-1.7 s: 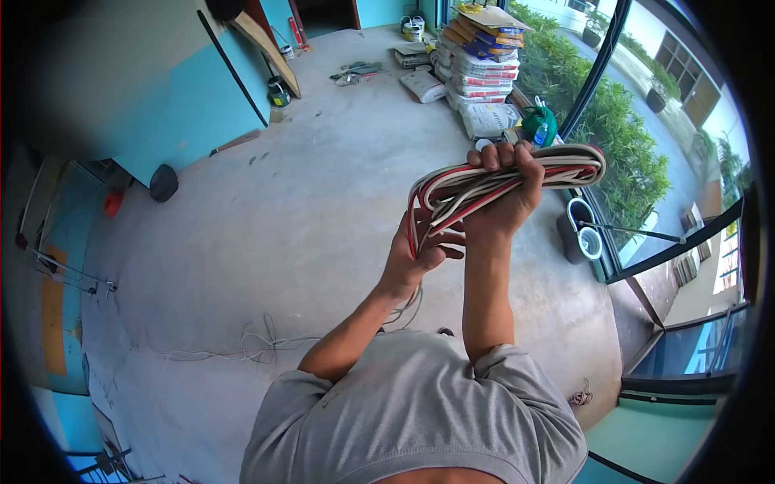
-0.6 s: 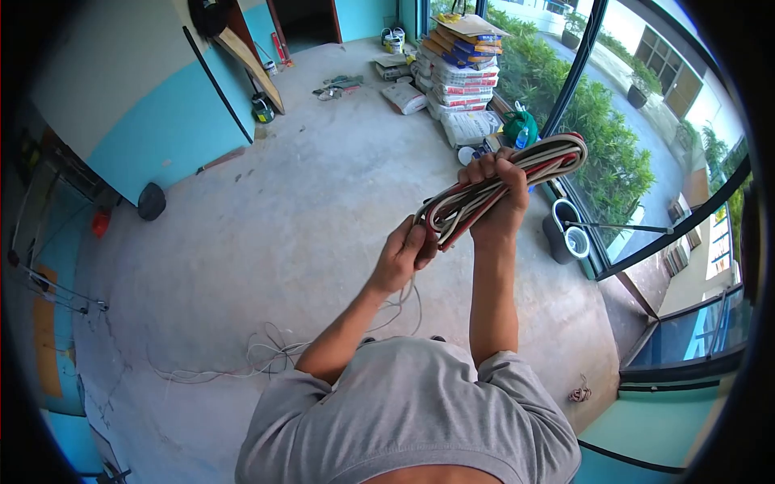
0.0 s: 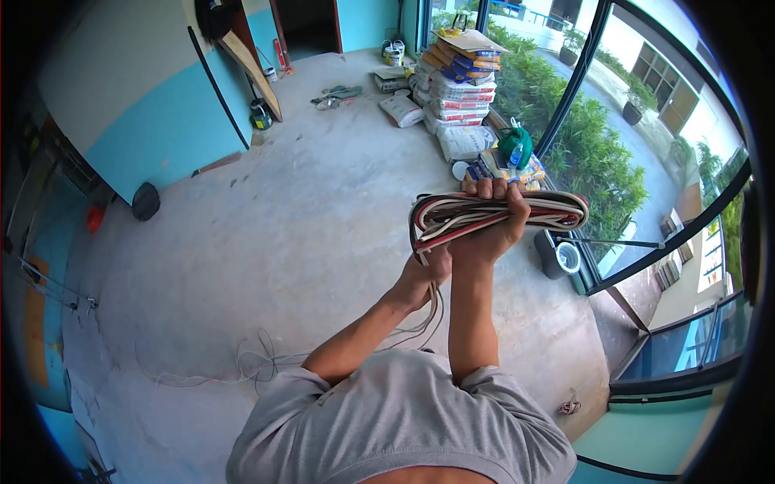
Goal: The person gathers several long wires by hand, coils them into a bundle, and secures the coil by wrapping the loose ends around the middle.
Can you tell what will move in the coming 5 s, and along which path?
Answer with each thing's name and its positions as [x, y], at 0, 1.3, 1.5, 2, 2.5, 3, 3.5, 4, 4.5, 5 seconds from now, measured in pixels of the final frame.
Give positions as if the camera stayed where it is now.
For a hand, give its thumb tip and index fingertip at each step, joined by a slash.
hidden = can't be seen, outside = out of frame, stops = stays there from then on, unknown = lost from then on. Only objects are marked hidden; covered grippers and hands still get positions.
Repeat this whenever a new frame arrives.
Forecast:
bundle of red, white and black wires: [496, 212] [404, 248] [366, 234] [418, 256] [479, 222] [443, 278] [377, 261] [393, 261] [441, 234] [480, 197]
left hand: [436, 268]/[454, 236] [333, 199]/[366, 193] [343, 212]/[340, 199] [440, 239]/[430, 219] [417, 287]/[436, 250] [364, 232]/[410, 226] [333, 206]/[342, 199] [413, 227]/[403, 214] [405, 271]/[420, 230] [403, 256]/[436, 233]
right hand: [516, 192]/[514, 193] [386, 282]/[419, 225] [468, 237]/[477, 201] [391, 288]/[388, 261] [449, 226]/[447, 217] [391, 242]/[401, 234] [396, 257]/[381, 239] [373, 284]/[376, 263] [424, 245]/[429, 220] [458, 178]/[466, 169]

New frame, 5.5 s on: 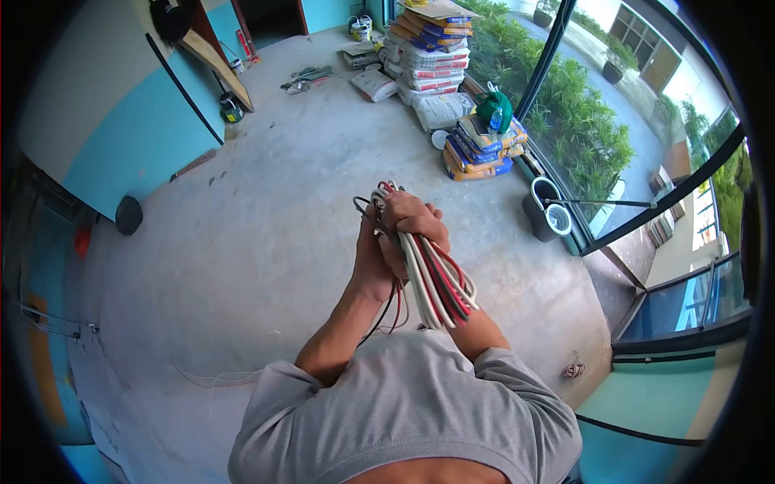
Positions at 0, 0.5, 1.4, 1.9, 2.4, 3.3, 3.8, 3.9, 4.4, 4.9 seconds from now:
bundle of red, white and black wires: [421, 254] [371, 233] [410, 239] [449, 217] [493, 168] [490, 177] [447, 278] [429, 284] [349, 233] [362, 236]
left hand: [354, 208]/[413, 203] [324, 196]/[344, 195] [424, 241]/[419, 207] [420, 258]/[422, 200] [405, 269]/[429, 230] [413, 243]/[426, 205] [366, 193]/[410, 197] [371, 190]/[400, 197] [338, 197]/[327, 176] [393, 203]/[383, 174]
right hand: [389, 222]/[402, 217] [378, 232]/[372, 209] [387, 272]/[378, 224] [425, 228]/[420, 211] [502, 152]/[491, 135] [480, 166]/[480, 148] [394, 265]/[429, 240] [378, 273]/[417, 248] [421, 216]/[441, 154] [352, 252]/[347, 211]

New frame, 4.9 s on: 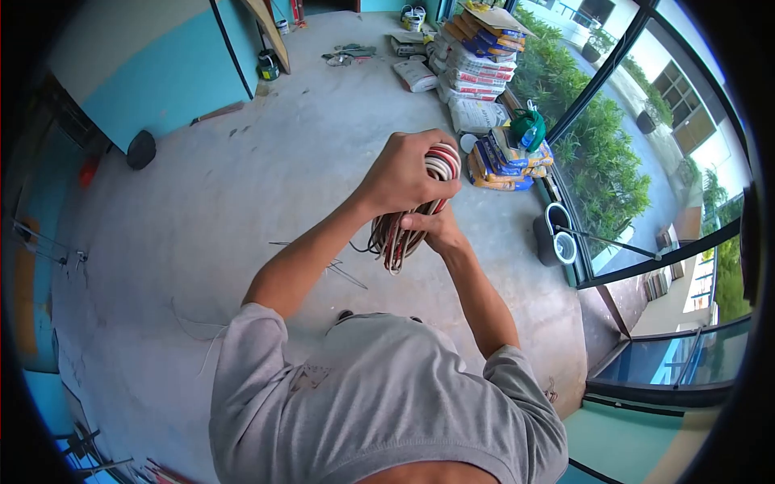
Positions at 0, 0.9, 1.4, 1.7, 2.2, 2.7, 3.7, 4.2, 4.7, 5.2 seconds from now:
bundle of red, white and black wires: [414, 208] [488, 180] [506, 169] [525, 171] [534, 176] [545, 174] [543, 202] [483, 195] [382, 186] [410, 160]
left hand: [456, 183]/[452, 154] [449, 211]/[445, 194] [436, 205]/[448, 176] [436, 197]/[447, 175] [440, 203]/[448, 179] [462, 213]/[472, 203] [445, 181]/[488, 175] [398, 120]/[467, 127] [337, 134]/[347, 112] [443, 151]/[427, 98]
right hand: [401, 222]/[399, 181] [483, 173]/[475, 153] [520, 152]/[502, 135] [550, 150]/[536, 135] [552, 160]/[542, 140] [552, 160]/[550, 150] [570, 201]/[582, 182] [482, 201]/[524, 176] [436, 194]/[456, 156] [401, 192]/[386, 148]

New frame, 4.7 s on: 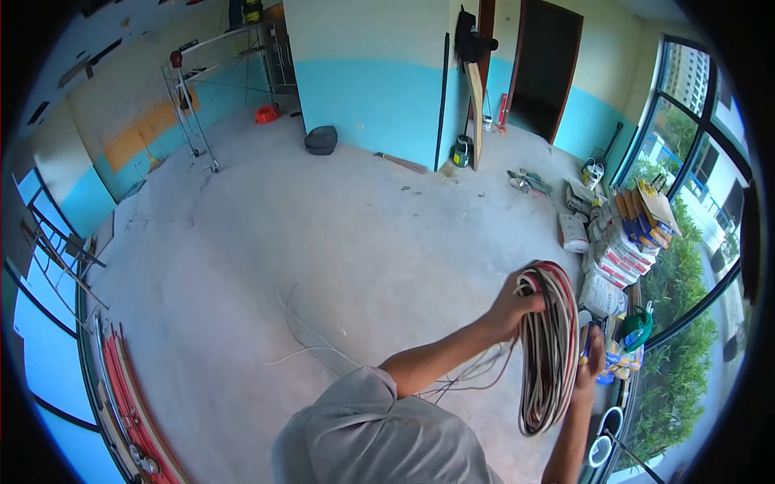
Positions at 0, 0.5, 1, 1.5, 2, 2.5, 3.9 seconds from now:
bundle of red, white and black wires: [549, 347] [565, 335] [564, 347] [598, 356] [633, 369] [649, 372] [611, 372]
left hand: [548, 301]/[555, 285] [589, 342]/[601, 303] [598, 348]/[601, 323] [558, 293]/[561, 273] [468, 369]/[462, 350] [447, 337]/[457, 329] [144, 295]/[141, 308]
right hand: [555, 362]/[587, 344] [545, 352]/[550, 313] [560, 355]/[548, 330] [614, 355]/[610, 326] [655, 371]/[655, 345] [654, 352]/[660, 341] [688, 374]/[687, 386]

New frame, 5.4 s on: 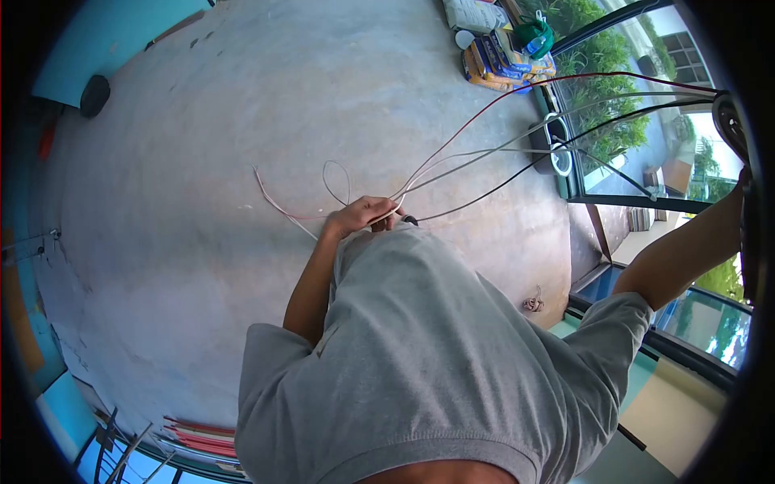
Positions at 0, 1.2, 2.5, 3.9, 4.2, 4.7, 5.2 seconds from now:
bundle of red, white and black wires: hidden [673, 76] outside [597, 151] [532, 168] [536, 181] [576, 156]
left hand: [391, 206]/[400, 214] [231, 221]/[252, 216] [410, 116]/[440, 119] [558, 28]/[586, 65] [504, 67]/[519, 81] [555, 152]/[563, 113] [604, 157]/[603, 114]

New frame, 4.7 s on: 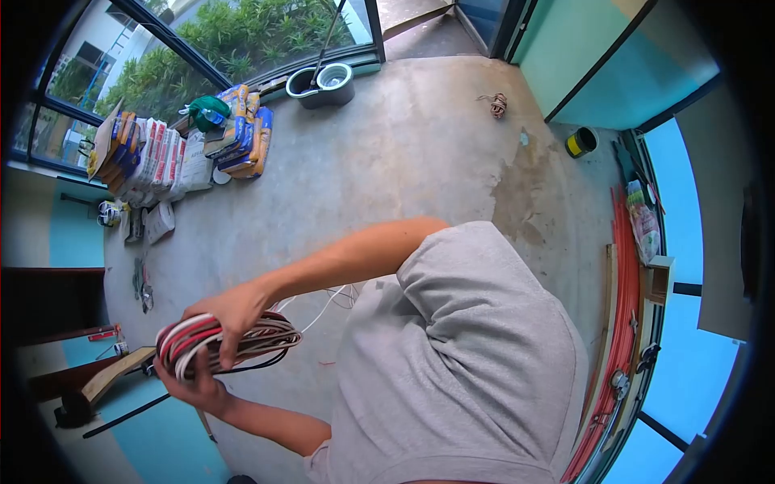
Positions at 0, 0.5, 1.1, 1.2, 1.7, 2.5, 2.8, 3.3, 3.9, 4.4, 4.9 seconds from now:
bundle of red, white and black wires: [228, 340] [194, 311] [163, 327] [154, 345] [174, 348] [178, 378] [182, 355] [216, 342] [247, 341] [273, 330] [269, 351]
left hand: [196, 346]/[170, 337] [176, 300]/[151, 295] [214, 355]/[187, 304] [216, 379]/[190, 308] [202, 353]/[200, 339] [191, 373]/[190, 362] [203, 361]/[204, 335] [243, 355]/[245, 333] [270, 354]/[270, 343] [300, 363]/[298, 344] [281, 364]/[282, 350]
right hand: [230, 372]/[187, 343] [198, 320]/[171, 302] [151, 345]/[128, 324] [146, 363]/[127, 344] [149, 330]/[158, 334] [280, 313]/[287, 296] [242, 275]/[246, 256] [227, 297]/[218, 278] [237, 329]/[214, 319] [238, 347]/[244, 323] [295, 299]/[307, 286]

